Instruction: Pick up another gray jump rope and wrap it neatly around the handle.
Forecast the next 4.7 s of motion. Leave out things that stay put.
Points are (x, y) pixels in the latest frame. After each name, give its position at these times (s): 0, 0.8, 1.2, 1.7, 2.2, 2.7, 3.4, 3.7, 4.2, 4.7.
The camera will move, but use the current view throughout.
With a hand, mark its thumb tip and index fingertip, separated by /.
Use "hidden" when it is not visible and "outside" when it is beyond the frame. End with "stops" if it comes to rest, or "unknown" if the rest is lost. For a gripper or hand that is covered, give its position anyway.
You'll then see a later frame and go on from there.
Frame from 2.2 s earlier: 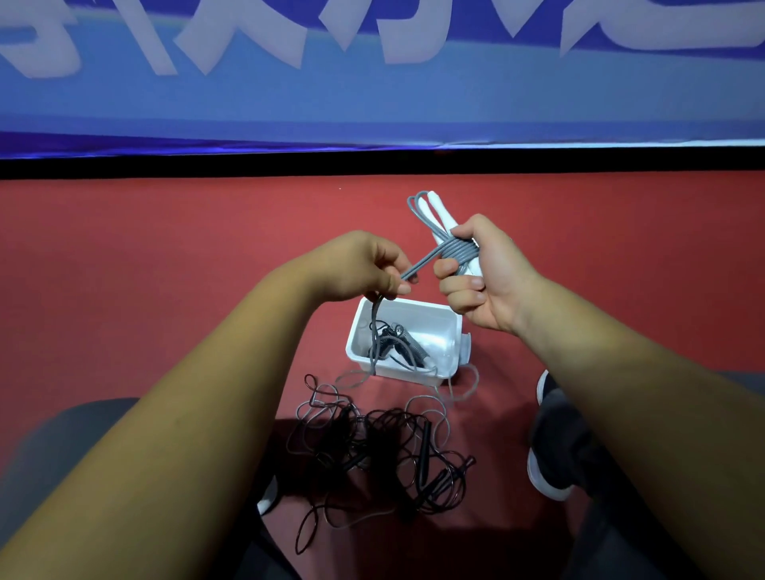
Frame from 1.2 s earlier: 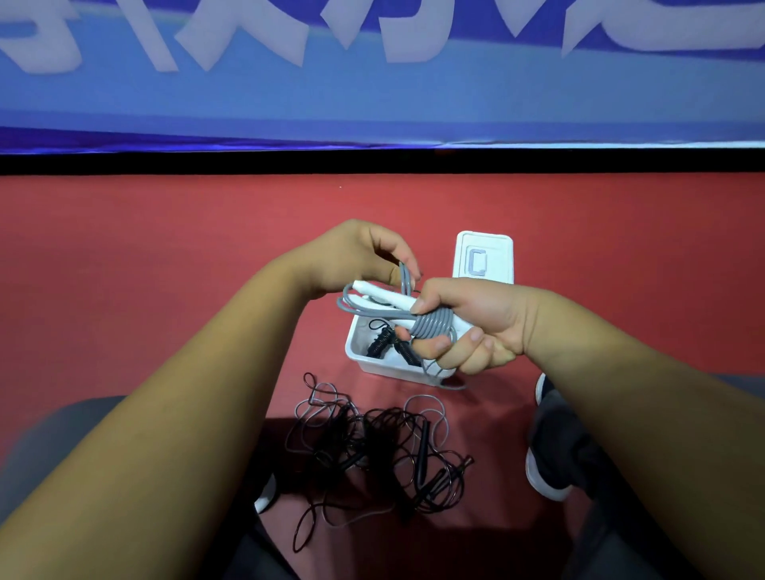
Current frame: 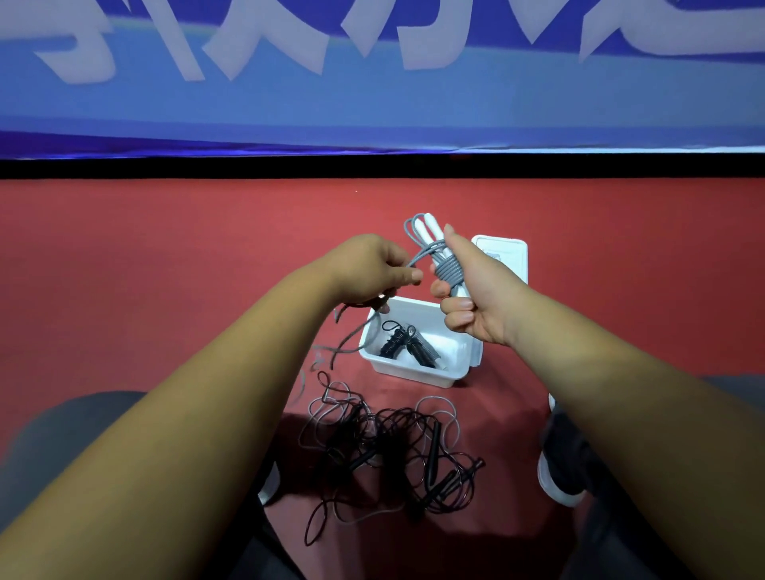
gray jump rope with white handles: (448, 268) (454, 248) (441, 267) (432, 324) (443, 273) (453, 264) (464, 253) (472, 257) (476, 262) (469, 256)
left hand: (416, 276)/(399, 285) (408, 294)/(397, 294) (410, 283)/(403, 287) (400, 259)/(406, 247) (403, 265)/(402, 259) (415, 279)/(403, 286) (404, 286)/(390, 302) (406, 261)/(401, 275) (415, 270)/(416, 279) (403, 286)/(383, 307)
right hand: (442, 226)/(436, 269) (441, 225)/(447, 250) (425, 246)/(419, 282) (407, 316)/(411, 340) (434, 243)/(425, 275) (444, 238)/(442, 267) (460, 235)/(450, 258) (470, 241)/(459, 261) (473, 245)/(460, 267) (464, 237)/(454, 262)

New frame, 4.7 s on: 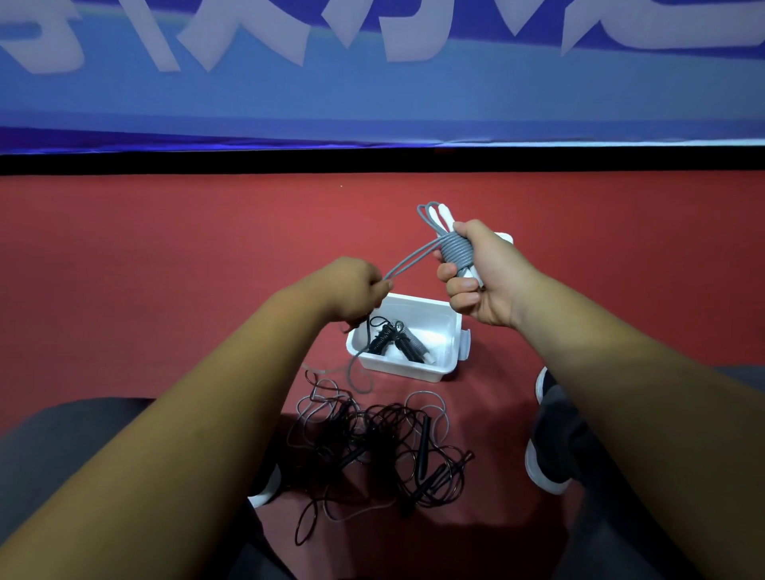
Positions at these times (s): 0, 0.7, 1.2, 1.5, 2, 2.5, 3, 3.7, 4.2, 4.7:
gray jump rope with white handles: (455, 250) (473, 229) (474, 241) (460, 249) (458, 253) (458, 248) (438, 287) (435, 303) (434, 272) (449, 258)
left hand: (389, 282)/(370, 304) (371, 290)/(371, 300) (335, 323)/(338, 302) (408, 304)/(382, 267) (433, 279)/(430, 291) (402, 264)/(417, 275) (397, 273)/(404, 277) (382, 243)/(409, 241) (402, 273)/(399, 268) (398, 278)/(410, 282)
right hand: (450, 231)/(441, 257) (465, 206)/(453, 234) (471, 219)/(460, 246) (453, 228)/(448, 255) (453, 230)/(450, 258) (447, 223)/(440, 259) (422, 270)/(402, 315) (415, 271)/(413, 312) (424, 235)/(422, 276) (438, 222)/(431, 257)

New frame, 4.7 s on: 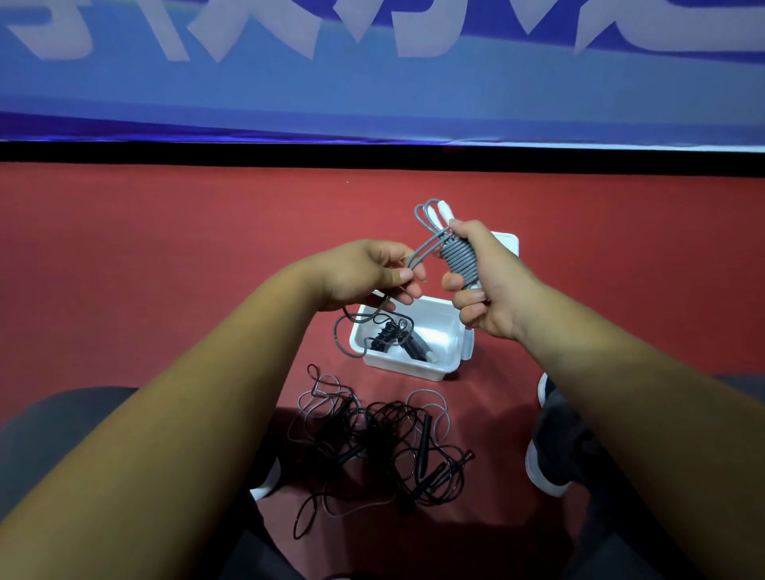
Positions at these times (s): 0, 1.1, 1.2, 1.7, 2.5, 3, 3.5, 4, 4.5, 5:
gray jump rope with white handles: (459, 256) (436, 284) (430, 301) (429, 319) (433, 318) (445, 285) (463, 270) (463, 272) (462, 266) (473, 269)
left hand: (406, 275)/(419, 279) (393, 273)/(407, 278) (386, 274)/(402, 271) (404, 265)/(410, 257) (402, 268)/(384, 256) (390, 311)/(396, 293) (418, 272)/(414, 266) (400, 290)/(401, 282) (395, 269)/(389, 280) (399, 262)/(402, 262)
right hand: (450, 220)/(441, 255) (421, 257)/(377, 292) (411, 276)/(373, 304) (404, 298)/(399, 328) (410, 303)/(408, 328) (438, 243)/(428, 285) (467, 221)/(442, 264) (454, 244)/(440, 268) (456, 242)/(438, 262) (462, 243)/(449, 261)

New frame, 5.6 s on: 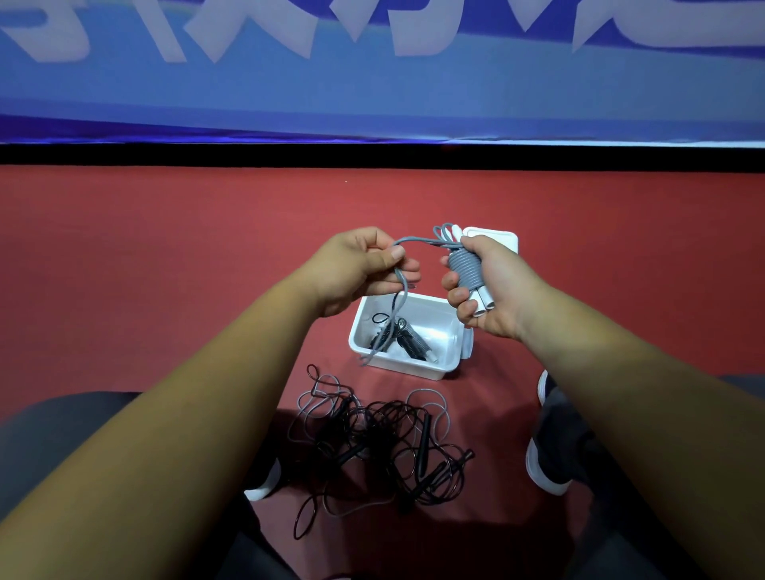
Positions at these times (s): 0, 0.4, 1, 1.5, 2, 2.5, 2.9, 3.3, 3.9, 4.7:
gray jump rope with white handles: (466, 269) (465, 260) (441, 305) (439, 318) (449, 281) (464, 269) (451, 276) (440, 314) (451, 304) (462, 278)
left hand: (400, 255)/(397, 256) (404, 300)/(387, 289) (391, 287)/(407, 284) (400, 268)/(407, 269) (401, 277)/(398, 286) (405, 261)/(420, 261) (395, 284)/(403, 279) (391, 288)/(405, 289) (397, 277)/(414, 266) (398, 255)/(416, 266)
right hand: (456, 246)/(444, 263) (455, 236)/(442, 259) (415, 286)/(387, 330) (415, 296)/(416, 320) (434, 237)/(430, 271) (451, 228)/(439, 258) (431, 237)/(423, 277) (407, 288)/(407, 335) (430, 264)/(425, 298) (445, 231)/(433, 268)

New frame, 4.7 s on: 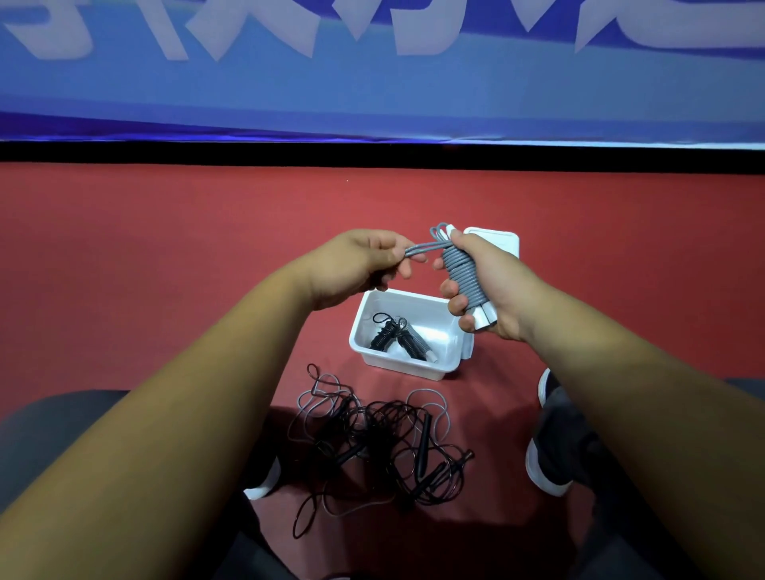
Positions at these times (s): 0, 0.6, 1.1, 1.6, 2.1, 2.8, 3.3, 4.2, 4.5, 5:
gray jump rope with white handles: (464, 277) (445, 320) (447, 325) (452, 294) (459, 290) (459, 289) (456, 332) (454, 316) stops
left hand: (400, 255)/(417, 265) (392, 292)/(412, 297) (402, 266)/(417, 266) (409, 299)/(410, 284) (408, 247)/(413, 270) (412, 286)/(410, 283) (402, 311)/(422, 308) (421, 265)/(423, 257) (422, 269)/(425, 267) (420, 280)/(417, 266)
right hand: (447, 231)/(435, 268) (407, 293)/(397, 341) (411, 291)/(405, 320) (430, 241)/(425, 281) (442, 243)/(436, 281) (436, 246)/(427, 286) (414, 301)/(392, 351) (428, 265)/(418, 294) (439, 249)/(425, 296) (429, 260)/(423, 299)

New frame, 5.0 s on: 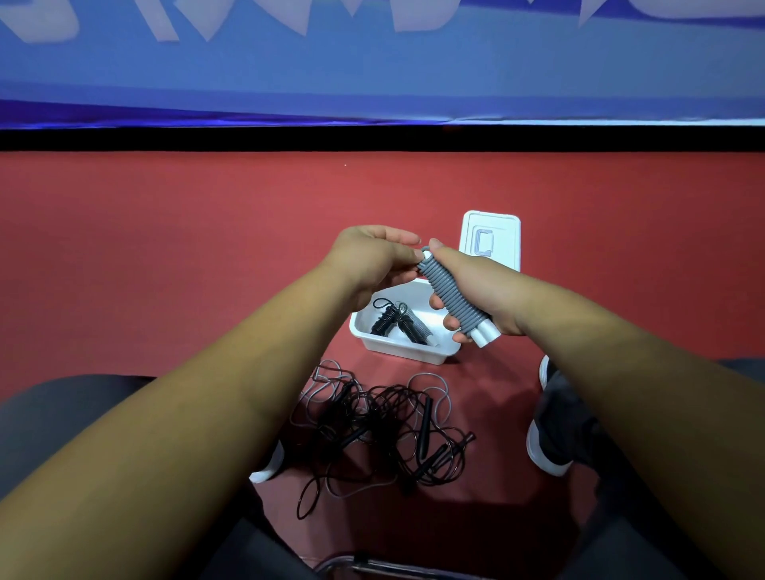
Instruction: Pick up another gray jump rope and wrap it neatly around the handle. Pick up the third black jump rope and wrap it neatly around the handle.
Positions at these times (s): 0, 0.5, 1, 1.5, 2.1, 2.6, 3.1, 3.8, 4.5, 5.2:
gray jump rope with white handles: (453, 297) (454, 296) (456, 296) (448, 301) (444, 277) (448, 281) (453, 275) (450, 282) (429, 276) (424, 320)
left hand: (419, 261)/(416, 247) (419, 256)/(418, 239) (422, 257)/(423, 241) (415, 260)/(413, 256) (410, 265)/(402, 278) (407, 266)/(410, 281) (413, 264)/(409, 284) (389, 227)/(401, 246) (366, 248)/(375, 266) (363, 295)/(372, 306)
right hand: (428, 240)/(422, 281) (431, 244)/(426, 276) (428, 246)/(429, 274) (427, 240)/(416, 279) (418, 269)/(421, 263) (422, 274)/(441, 261) (435, 277)/(446, 279) (435, 254)/(435, 266) (417, 259)/(414, 263) (428, 307)/(429, 318)

